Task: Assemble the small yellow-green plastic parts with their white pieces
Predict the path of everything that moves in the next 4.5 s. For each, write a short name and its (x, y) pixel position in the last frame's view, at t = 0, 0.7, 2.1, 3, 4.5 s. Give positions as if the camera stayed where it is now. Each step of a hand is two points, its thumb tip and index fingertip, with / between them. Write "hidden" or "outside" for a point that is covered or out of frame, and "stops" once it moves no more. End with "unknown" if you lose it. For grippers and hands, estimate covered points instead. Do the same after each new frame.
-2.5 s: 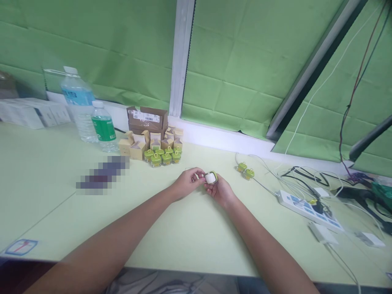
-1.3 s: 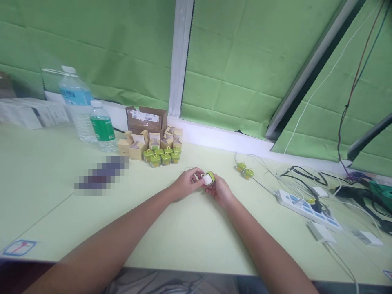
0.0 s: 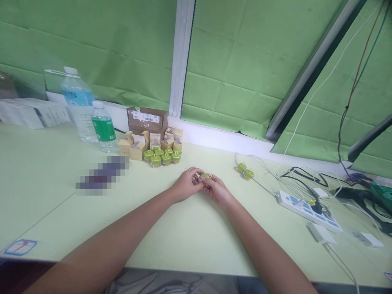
clear plastic cover: (200, 180) (200, 179) (201, 180) (193, 174) (188, 171)
left hand: (205, 183)/(205, 175) (203, 182)/(206, 177) (203, 185)/(207, 180) (201, 176)/(204, 169) (203, 186)/(209, 186)

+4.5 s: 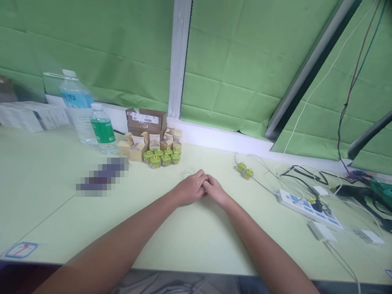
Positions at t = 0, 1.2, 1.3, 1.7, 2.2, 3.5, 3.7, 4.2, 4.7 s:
yellow-green plastic cap: hidden (202, 184) (202, 184) (200, 181) (198, 179) (202, 181) (201, 180) (203, 175) (204, 174)
white plastic insert: hidden (208, 186) (208, 186) (206, 183) (210, 179) hidden hidden hidden hidden
left hand: (203, 186)/(209, 186) (203, 190)/(211, 181) (203, 190)/(210, 180) (199, 186)/(205, 180) (196, 184)/(201, 176) (202, 186)/(209, 178) (202, 186)/(209, 177) (200, 178)/(206, 175) (201, 171)/(203, 176)
right hand: (202, 184)/(200, 183) (212, 189)/(201, 177) (213, 189)/(201, 176) (209, 186)/(203, 178) (209, 182)/(207, 176) (206, 182)/(200, 182) (206, 181)/(201, 182) (207, 177)/(204, 176) (207, 177)/(204, 175)

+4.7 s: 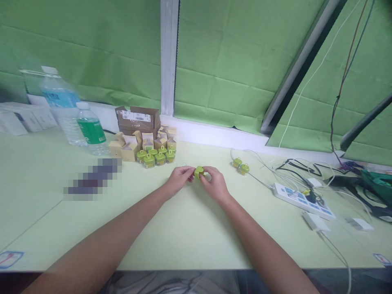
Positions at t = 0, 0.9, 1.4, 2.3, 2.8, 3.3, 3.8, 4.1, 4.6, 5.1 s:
yellow-green plastic cap: (198, 171) (196, 175) (198, 176) (194, 180) (191, 178) stops
white plastic insert: hidden (208, 179) hidden hidden hidden hidden (206, 176) (205, 174) stops
clear plastic cover: (179, 170) (179, 170) (179, 170) (179, 170) hidden hidden hidden (184, 168) (188, 167) (190, 168)
tiny yellow-green plastic loop: hidden hidden hidden (198, 178) (203, 171) (198, 180) (198, 183) stops
left hand: (195, 169)/(198, 174) (198, 173)/(197, 174) (197, 169)/(199, 173) (195, 182)/(204, 177) (194, 183)/(196, 176) (187, 184)/(198, 176) (185, 177)/(195, 167) (182, 173)/(188, 163) (182, 173)/(188, 164) (184, 164)/(178, 167)
right hand: (201, 175)/(198, 173) (198, 177)/(196, 177) (201, 177)/(201, 179) (199, 179)/(199, 180) (206, 172)/(205, 173) (201, 183)/(198, 178) (209, 181)/(204, 172) (208, 181)/(204, 171) (206, 179)/(204, 171) (208, 175)/(208, 170)

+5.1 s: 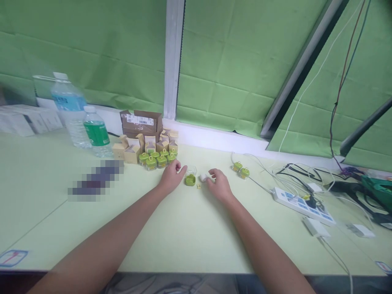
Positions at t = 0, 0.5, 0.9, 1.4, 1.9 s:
left hand: (185, 167)/(180, 170) (187, 174)/(179, 178) (189, 178)/(184, 182) (188, 181)/(185, 185) (194, 178)/(191, 179)
right hand: (209, 178)/(209, 173) (201, 188)/(198, 190) (204, 181)/(202, 183) (200, 182)/(200, 184) (200, 181)/(201, 183)

